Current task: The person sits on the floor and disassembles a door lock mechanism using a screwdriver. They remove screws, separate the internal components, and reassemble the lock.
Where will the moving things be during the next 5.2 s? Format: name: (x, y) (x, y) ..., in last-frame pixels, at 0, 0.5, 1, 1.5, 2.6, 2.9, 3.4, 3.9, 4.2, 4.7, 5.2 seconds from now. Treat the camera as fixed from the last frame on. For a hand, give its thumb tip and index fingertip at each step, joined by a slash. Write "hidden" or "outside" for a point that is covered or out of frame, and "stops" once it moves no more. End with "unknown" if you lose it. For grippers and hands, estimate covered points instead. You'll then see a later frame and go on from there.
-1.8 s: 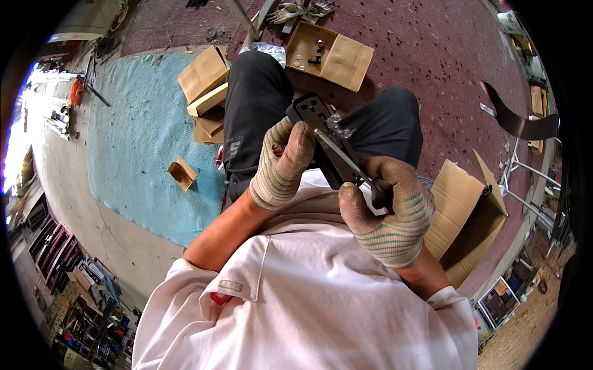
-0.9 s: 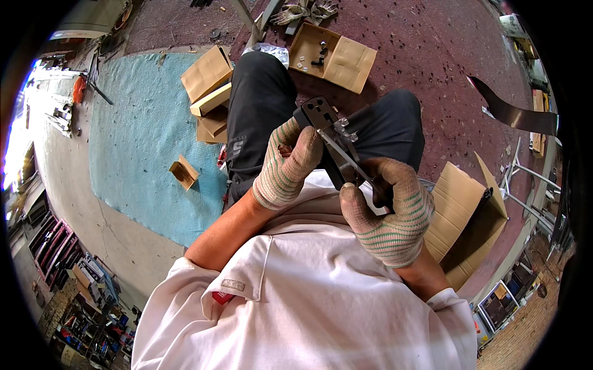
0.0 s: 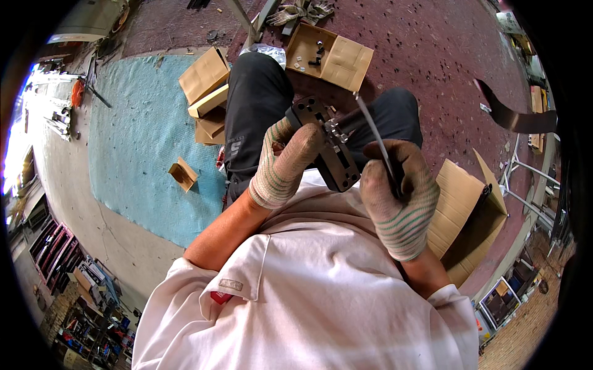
black lever handle with lock housing: (323, 145) (323, 137) (325, 139) (333, 144) (345, 147) (348, 147) (355, 150) (359, 150) stops
slotted metal lock plate with toothed slider: (329, 143) (321, 139) (326, 141) (331, 150) (343, 154) (348, 153) (358, 159) (363, 161) stops
black-handled screwdriver: (384, 153) (360, 146) (364, 146) (370, 151) (381, 151) (385, 146) (395, 144) (408, 144) (411, 145) (415, 147) (418, 160)
left hand: (301, 125)/(324, 126) (299, 131)/(322, 122) (289, 126)/(328, 123) (274, 109)/(326, 121) (329, 124)/(341, 133) (329, 126)/(343, 128) (332, 145)/(346, 130) (333, 155)/(351, 126) (332, 174)/(353, 131) (341, 195)/(351, 134) (334, 192)/(349, 135)
right hand: (360, 166)/(374, 153) (360, 156)/(349, 151) (357, 154)/(348, 144) (358, 165)/(355, 150) (370, 156)/(365, 147) (378, 150)/(369, 144) (405, 148)/(382, 143) (422, 158)/(391, 144) (426, 155)/(390, 144) (433, 155)/(392, 145) (419, 181)/(399, 140)

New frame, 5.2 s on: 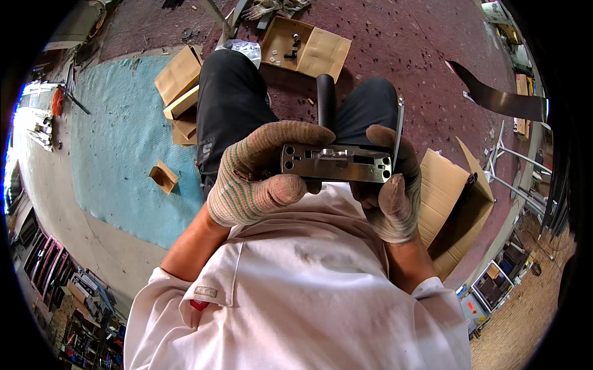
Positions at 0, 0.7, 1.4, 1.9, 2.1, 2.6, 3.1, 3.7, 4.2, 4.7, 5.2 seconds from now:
black lever handle with lock housing: (332, 152) (329, 150) (329, 153) (327, 154) (326, 153) (324, 165) (313, 152) (323, 148) (338, 146) (360, 145) (346, 144)
slotted metal lock plate with toothed slider: (335, 163) (333, 160) (334, 161) (331, 165) (331, 162) (330, 151) (309, 141) (322, 152) (342, 153) (363, 154) (348, 154)
black-handled screwdriver: (396, 155) (392, 159) (393, 160) (391, 162) (386, 160) (354, 127) (373, 129) (481, 77) hidden hidden hidden
left hand: (300, 197)/(317, 132) (295, 191)/(315, 130) (263, 153)/(317, 130) (285, 153)/(316, 136) (285, 154)/(314, 138) (282, 144)/(307, 137) (267, 138)/(295, 130) (288, 144)/(306, 141) (306, 140)/(321, 140) (338, 136)/(344, 139) (324, 135)/(331, 137)
right hand: (397, 178)/(374, 134) (380, 179)/(382, 136) (386, 174)/(382, 141) (382, 176)/(380, 142) (382, 177)/(380, 141) (377, 159)/(365, 139) (385, 141)/(374, 121) (473, 77)/(474, 72) (479, 55)/(486, 56) (496, 59)/(502, 62) (490, 60)/(496, 63)

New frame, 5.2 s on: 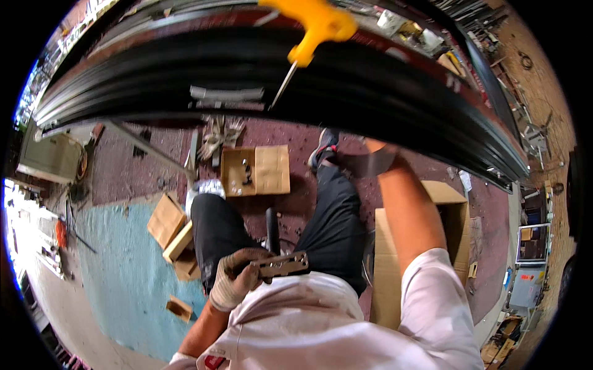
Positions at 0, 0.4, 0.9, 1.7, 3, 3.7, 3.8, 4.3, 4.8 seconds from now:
slotted metal lock plate with toothed slider: (280, 265) (274, 260) (280, 261) (284, 255) (273, 252) (276, 256) (276, 257) (271, 261) (308, 205)
left hand: (256, 262)/(267, 258) (250, 261)/(261, 256) (256, 262)/(268, 257) (255, 253)/(269, 250) (253, 271)/(264, 239) (278, 275)/(272, 246) (280, 277)/(274, 247) (282, 284)/(273, 249) (280, 289)/(278, 254)
right hand: (377, 98)/(384, 94) (372, 105)/(379, 102) (370, 104)/(377, 101) (305, 271)/(304, 209) (289, 258)/(283, 237) (287, 263)/(282, 246) (286, 262)/(283, 246) (281, 261)/(279, 249) (310, 199)/(307, 195)

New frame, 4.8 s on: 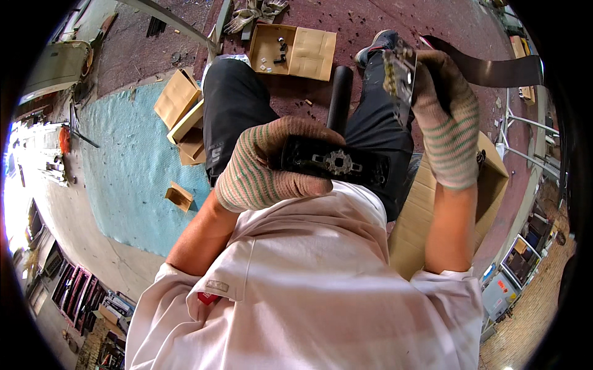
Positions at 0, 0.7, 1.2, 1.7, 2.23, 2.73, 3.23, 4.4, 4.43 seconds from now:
black lever handle with lock housing: (336, 160) (347, 180) (356, 184) (360, 189) (357, 198) (349, 214) (335, 142) (352, 203) (352, 203)
slotted metal lock plate with toothed slider: (401, 81) (360, 56) (370, 55) (381, 52) (362, 54) (300, 82) (398, 50) (318, 81) (318, 80)
left hand: (327, 194)/(333, 140) (337, 223)/(339, 159) (342, 216)/(342, 159) (346, 220)/(348, 160) (343, 231)/(354, 174) (332, 247)/(356, 194) (336, 223)/(312, 118) (328, 230)/(355, 184) (328, 231)/(354, 183)
right hand: (408, 72)/(402, 67) (382, 43)/(357, 37) (390, 38)/(362, 37) (394, 46)/(356, 43) (376, 50)/(342, 54) (319, 65)/(293, 72) (413, 54)/(391, 38) (319, 83)/(297, 85) (319, 80)/(298, 81)

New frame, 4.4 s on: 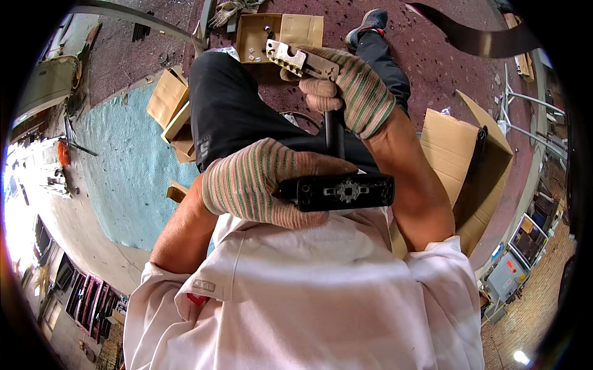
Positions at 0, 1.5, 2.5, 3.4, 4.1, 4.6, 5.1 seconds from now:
black lever handle with lock housing: (345, 189) (317, 141) (285, 100) (293, 102) (292, 104) stops
slotted metal lock plate with toothed slider: (302, 60) (352, 21) (347, 99) (332, 100) (313, 102) (310, 91) (308, 91)
left hand: (320, 221)/(347, 168) (310, 137)/(313, 107) (246, 79)/(274, 77) (256, 74)/(279, 81) (254, 75)/(280, 84) (256, 75)/(283, 89) (265, 85)/(283, 89)
right hand: (303, 60)/(280, 63) (374, 16)/(343, 14) (362, 73)/(347, 77) (337, 93)/(343, 94) (327, 101)/(339, 99) (321, 98)/(336, 101) (319, 96)/(337, 103)

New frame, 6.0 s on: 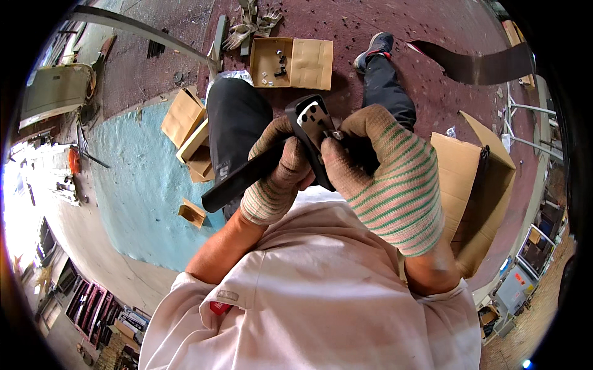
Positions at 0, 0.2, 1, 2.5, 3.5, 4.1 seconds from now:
slotted metal lock plate with toothed slider: (324, 137) (319, 137) (311, 134) (313, 138) stops
left hand: (293, 148)/(311, 130) (284, 145)/(307, 127) (274, 140)/(302, 126) stops
right hand: (336, 142)/(351, 136) (332, 155)/(346, 147) (337, 193)/(353, 138) (329, 196)/(341, 142) (329, 190)/(349, 169) (332, 187)/(351, 168)

